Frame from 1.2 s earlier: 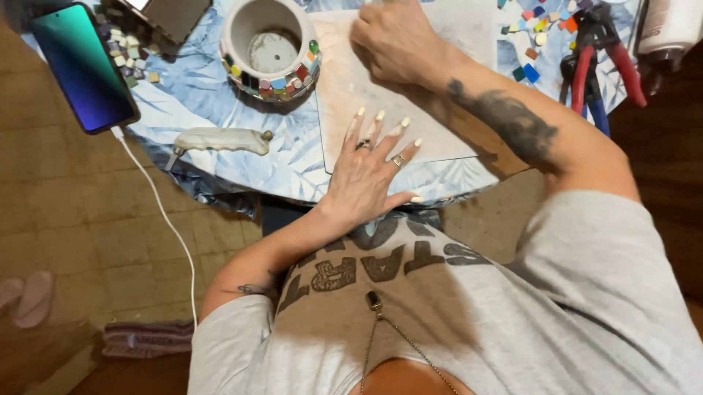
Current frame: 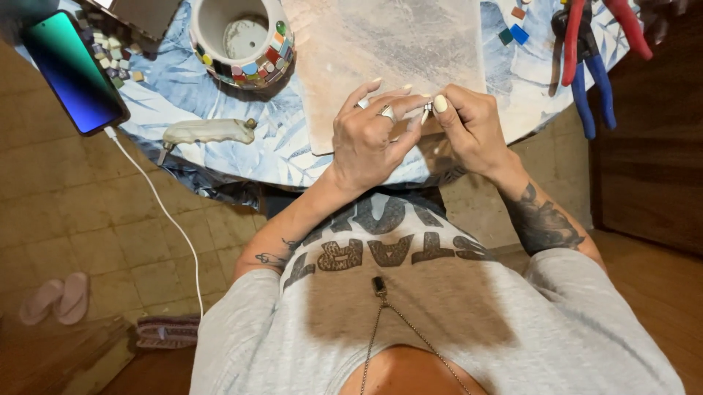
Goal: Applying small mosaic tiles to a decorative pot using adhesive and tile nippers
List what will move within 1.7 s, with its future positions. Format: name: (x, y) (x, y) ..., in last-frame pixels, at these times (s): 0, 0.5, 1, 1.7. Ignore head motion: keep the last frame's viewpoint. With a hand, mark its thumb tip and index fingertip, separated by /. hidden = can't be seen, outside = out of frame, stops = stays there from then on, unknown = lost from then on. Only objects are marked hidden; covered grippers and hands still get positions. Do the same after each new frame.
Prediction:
left hand: (418, 117)/(425, 104) (410, 153)/(399, 109) (402, 166)/(396, 113) (402, 171)/(396, 114)
right hand: (437, 99)/(443, 125) (446, 114)/(460, 117) (355, 38)/(364, 38) unknown

